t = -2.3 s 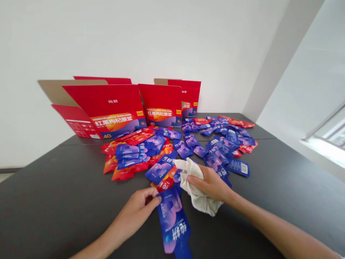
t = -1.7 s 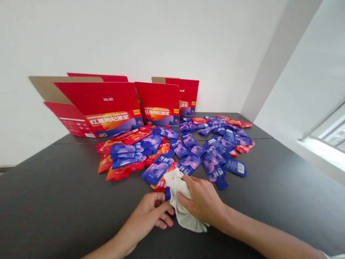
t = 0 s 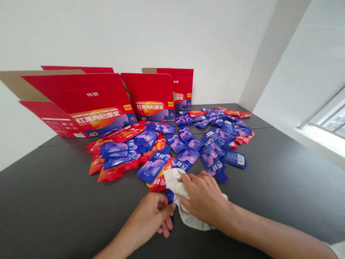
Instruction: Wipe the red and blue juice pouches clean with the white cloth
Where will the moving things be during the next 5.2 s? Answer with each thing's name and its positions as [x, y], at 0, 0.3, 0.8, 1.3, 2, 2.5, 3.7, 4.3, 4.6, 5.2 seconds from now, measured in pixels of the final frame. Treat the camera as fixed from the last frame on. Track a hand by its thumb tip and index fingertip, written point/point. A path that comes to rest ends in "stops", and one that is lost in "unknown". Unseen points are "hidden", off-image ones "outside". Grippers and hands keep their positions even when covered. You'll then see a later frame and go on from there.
white cloth: [184, 199] [196, 192] [190, 192] [183, 212] [197, 197] [190, 206] [191, 197] [195, 202] [186, 209] [205, 177]
blue juice pouch: [172, 196] [180, 193] [179, 198] [190, 184] [181, 196] [175, 199] [178, 197] [178, 197] [187, 181] [178, 185]
left hand: [181, 204]/[173, 215] [175, 203]/[166, 206] [181, 210]/[182, 189] [180, 209]/[178, 187] [178, 207]/[170, 168] [179, 207]/[168, 168] [180, 206]/[169, 167] [180, 207]/[169, 166] [180, 205]/[169, 166] [171, 198]/[163, 165]
right hand: [183, 195]/[184, 181] [192, 184]/[191, 171] [187, 192]/[187, 180] [180, 207]/[181, 192] [189, 200]/[189, 188] [188, 207]/[187, 195] [188, 197]/[188, 184] [190, 197]/[190, 187] [185, 206]/[185, 192] [198, 166]/[199, 166]

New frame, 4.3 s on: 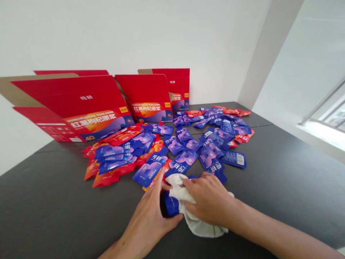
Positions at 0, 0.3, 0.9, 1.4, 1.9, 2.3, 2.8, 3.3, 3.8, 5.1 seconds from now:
white cloth: [193, 206] [184, 214] [202, 179] [197, 198] [203, 176] [205, 177] [206, 176] [205, 179] [204, 180] [199, 188]
blue juice pouch: [175, 201] [184, 184] [175, 189] [176, 195] [172, 182] [166, 174] [157, 169] [154, 168] [153, 168] [160, 145]
left hand: [178, 212]/[165, 169] [178, 210]/[166, 169] [168, 203]/[159, 169] [173, 207]/[165, 171] [168, 199]/[153, 166] [162, 194]/[127, 163] [155, 189]/[111, 162] [151, 188]/[112, 161] [147, 191]/[142, 171] [163, 134]/[165, 127]
right hand: [187, 201]/[188, 190] [182, 211]/[183, 195] [195, 168]/[196, 168] [189, 194]/[188, 181] [199, 169]/[201, 165] [199, 163]/[202, 163] [199, 162]/[200, 163] [196, 166]/[198, 166] [196, 168]/[197, 167] [191, 177]/[191, 177]

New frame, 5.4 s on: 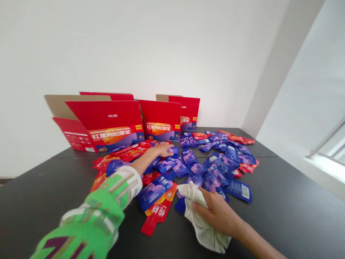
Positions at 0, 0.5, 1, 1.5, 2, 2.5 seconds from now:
white cloth: [202, 217] [205, 214] [209, 203] [200, 223] [195, 238] [184, 253]
blue juice pouch: [171, 150] [173, 146] [175, 235] [172, 244] [173, 243] [166, 249]
left hand: [172, 153]/[173, 148] [174, 149]/[178, 143] [168, 231]/[188, 218] outside/[171, 212] outside/[175, 203] outside/[175, 202]
right hand: [195, 205]/[195, 204] [197, 202]/[195, 200] [202, 188]/[200, 190] [192, 209]/[192, 206] [188, 233]/[188, 216] [182, 247]/[182, 228]

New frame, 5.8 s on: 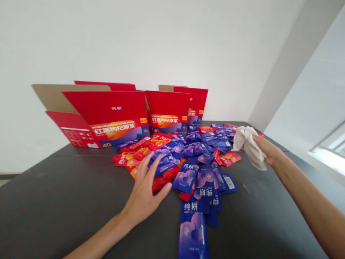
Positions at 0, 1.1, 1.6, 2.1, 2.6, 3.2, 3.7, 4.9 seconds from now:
white cloth: [250, 146] [252, 191] [212, 240] [184, 243] outside [181, 257] [216, 204] [211, 210]
blue juice pouch: [192, 229] [185, 249] [176, 242] [168, 247] [168, 245] [165, 253] [163, 226] [122, 205]
left hand: [169, 185]/[162, 159] outside/[191, 237] outside/[170, 223] outside/[172, 230] outside/[174, 228] outside/[174, 228] [158, 244]/[160, 219] [130, 208]/[137, 181]
right hand: [244, 135]/[241, 137] [245, 173]/[239, 180] [196, 222]/[193, 216] [183, 246]/[180, 222] [178, 254]/[176, 230] [179, 254]/[177, 231] [205, 190]/[204, 192] [203, 197]/[200, 192]

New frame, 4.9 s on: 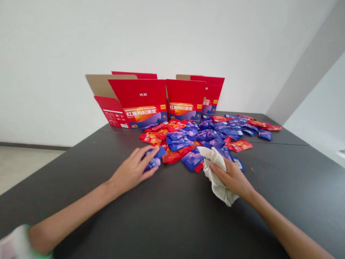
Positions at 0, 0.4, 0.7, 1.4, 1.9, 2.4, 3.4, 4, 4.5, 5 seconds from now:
white cloth: [218, 176] [218, 174] [220, 174] [207, 193] [200, 193] [201, 192] [228, 163] [233, 155] [234, 155] [229, 160]
blue juice pouch: [154, 158] [132, 134] stops
blue juice pouch: [193, 158] [193, 158] [198, 157] [190, 195] [189, 192] [191, 191] [172, 176] [168, 171] [147, 155] [141, 140]
left hand: [156, 165]/[160, 148] [173, 144]/[172, 127] [196, 170]/[199, 154] [185, 209]/[189, 188] [184, 205]/[184, 171] [187, 203]/[182, 163] [160, 187]/[160, 158] [163, 178]/[170, 157] [144, 166]/[144, 148] [145, 143]/[141, 131]
right hand: [212, 165]/[210, 163] [213, 165]/[209, 163] [214, 164]/[210, 160] [202, 182]/[202, 180] [194, 190]/[195, 178] [196, 192]/[195, 179] [223, 152]/[220, 157] [232, 145]/[225, 150] [232, 146]/[228, 149] [225, 149]/[219, 149]

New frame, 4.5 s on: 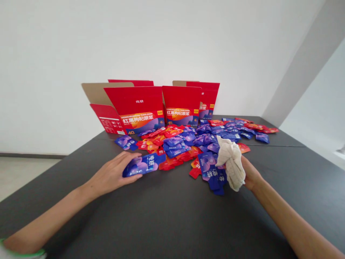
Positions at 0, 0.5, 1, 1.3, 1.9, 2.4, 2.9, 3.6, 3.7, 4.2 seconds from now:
white cloth: [231, 162] [227, 167] [226, 165] [226, 164] [229, 163] [214, 180] [198, 193] [198, 195] [191, 204] [219, 172]
blue juice pouch: [142, 165] [137, 149] [133, 153] stops
blue juice pouch: [176, 145] [176, 145] [176, 145] [179, 143] [185, 144] [185, 186] [184, 197] [183, 197] [176, 202] [146, 164]
left hand: [140, 175]/[141, 157] [142, 151]/[138, 138] [175, 145]/[175, 138] [183, 150]/[183, 137] [181, 154]/[182, 146] [184, 195]/[182, 177] [181, 214]/[187, 191] [183, 212]/[186, 193] [182, 212]/[186, 195] [139, 173]/[140, 159]
right hand: [229, 152]/[226, 155] [222, 155]/[217, 155] [223, 155]/[217, 155] [224, 154]/[218, 155] [228, 152]/[222, 155] [209, 170]/[207, 168] [191, 192]/[191, 179] [190, 199]/[189, 187] [187, 205]/[186, 192] [215, 164]/[214, 161]

